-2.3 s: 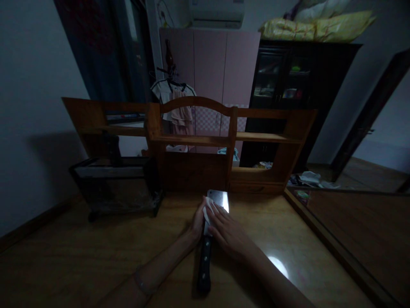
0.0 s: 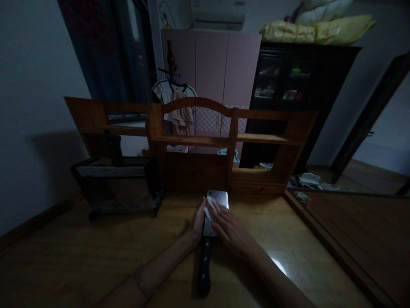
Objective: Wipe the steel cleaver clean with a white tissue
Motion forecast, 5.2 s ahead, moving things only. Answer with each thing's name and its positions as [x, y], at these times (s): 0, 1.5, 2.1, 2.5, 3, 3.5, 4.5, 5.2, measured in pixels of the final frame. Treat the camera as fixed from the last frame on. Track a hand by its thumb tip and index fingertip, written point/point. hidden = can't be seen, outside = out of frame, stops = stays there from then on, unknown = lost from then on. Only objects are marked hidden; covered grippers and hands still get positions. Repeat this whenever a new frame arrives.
steel cleaver with black handle: [209, 234] [215, 242] [216, 242] [213, 239] [213, 240] [216, 233] [213, 228] [213, 229]
white tissue: [210, 208] [222, 201] [232, 202] [218, 209] [227, 202] [226, 205] [220, 205] [209, 217]
left hand: [208, 198]/[220, 203] [217, 204]/[229, 205] [214, 201]/[233, 213] [212, 200]/[231, 206] [211, 199]/[231, 209] [207, 197]/[225, 200] [204, 196]/[219, 197] [204, 197]/[218, 204]
right hand: [213, 226]/[209, 207] [219, 217]/[220, 198] [224, 214]/[228, 197] [217, 222]/[217, 201] [221, 216]/[222, 197] [219, 218]/[222, 199] [224, 214]/[216, 203] [216, 226]/[206, 218]

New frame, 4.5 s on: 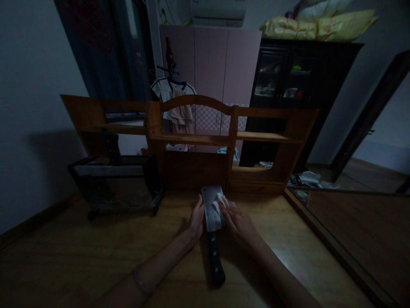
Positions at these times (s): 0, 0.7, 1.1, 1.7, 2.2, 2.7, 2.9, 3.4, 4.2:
white tissue: [220, 204] [209, 216] [221, 213] [210, 219] [215, 213] [213, 213] [213, 214] [214, 214] [212, 220]
right hand: [224, 213]/[216, 202] [216, 225]/[205, 217] [230, 210]/[222, 213] [220, 226]/[209, 221] [222, 221]/[213, 218] [221, 222]/[212, 218] [221, 222]/[212, 217] [221, 221]/[213, 213] [222, 232]/[211, 227]

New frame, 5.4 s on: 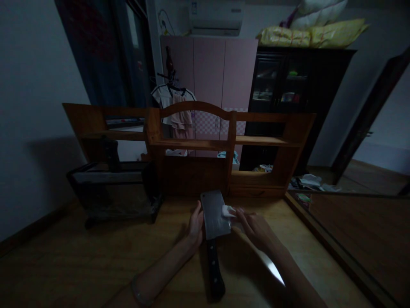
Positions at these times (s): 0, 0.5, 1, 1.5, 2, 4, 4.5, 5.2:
steel cleaver with black handle: [214, 235] [213, 236] [215, 245] [215, 245] [216, 247] [214, 247] [214, 248] [215, 243]
white tissue: [227, 211] [207, 210] [218, 202] [219, 205] [230, 204] [217, 207] [223, 204] [223, 208]
left hand: [202, 201]/[218, 204] [202, 202]/[215, 207] [222, 217]/[228, 217] [220, 213]/[228, 219] [221, 213]/[229, 219] [215, 206]/[225, 210] [216, 206]/[229, 217] [210, 203]/[226, 213]
right hand: [238, 215]/[227, 213] [212, 235]/[205, 216] [219, 226]/[216, 206] [221, 221]/[223, 200] [238, 206]/[236, 196] [219, 221]/[214, 206] [223, 217]/[220, 202] [220, 222]/[216, 205]

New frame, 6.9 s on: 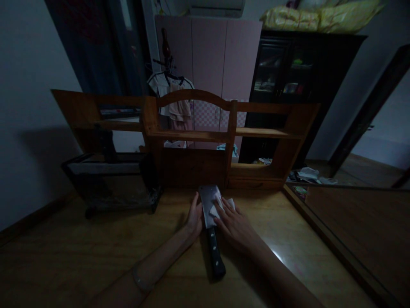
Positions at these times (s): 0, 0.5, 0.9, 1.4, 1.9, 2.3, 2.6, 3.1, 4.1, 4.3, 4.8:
white tissue: [220, 207] [205, 214] [220, 206] [214, 211] [211, 217] [216, 212] [208, 214] [208, 213] [225, 201] [226, 200] [215, 211]
left hand: [201, 194]/[216, 195] [201, 194]/[214, 199] [202, 195]/[213, 195] [205, 197]/[213, 196] [204, 196]/[211, 199] [205, 197]/[213, 197] [204, 197]/[210, 201] [204, 196]/[211, 199] stops
right hand: [215, 221]/[213, 202] [207, 228]/[200, 210] [215, 218]/[217, 198] [212, 224]/[208, 204] [217, 226]/[206, 218] [219, 225]/[209, 208] [220, 226]/[202, 213] [223, 226]/[202, 213] [225, 213]/[219, 196] [227, 213]/[219, 196] [220, 213]/[214, 204]

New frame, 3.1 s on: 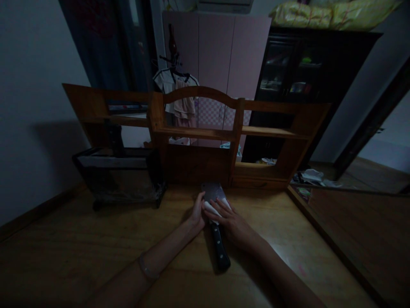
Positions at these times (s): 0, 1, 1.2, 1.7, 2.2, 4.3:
white tissue: [212, 210] [229, 199] [230, 198] [219, 208] [211, 223] [209, 229]
right hand: [227, 224]/[206, 210] [229, 211]/[223, 194] [230, 211]/[224, 194] [224, 210]/[219, 202] [216, 222]/[207, 216] [225, 237]/[207, 223]

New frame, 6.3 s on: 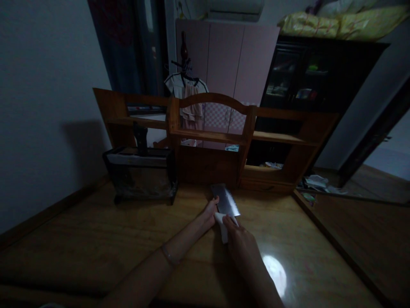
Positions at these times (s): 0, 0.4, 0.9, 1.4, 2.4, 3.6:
white tissue: [223, 225] [232, 254] [228, 216] [240, 215] [222, 205] [232, 202]
right hand: [233, 232]/[220, 218] [253, 273]/[231, 244] [243, 228]/[228, 212] [248, 227]/[233, 213] [231, 211]/[220, 203] [242, 212]/[235, 200]

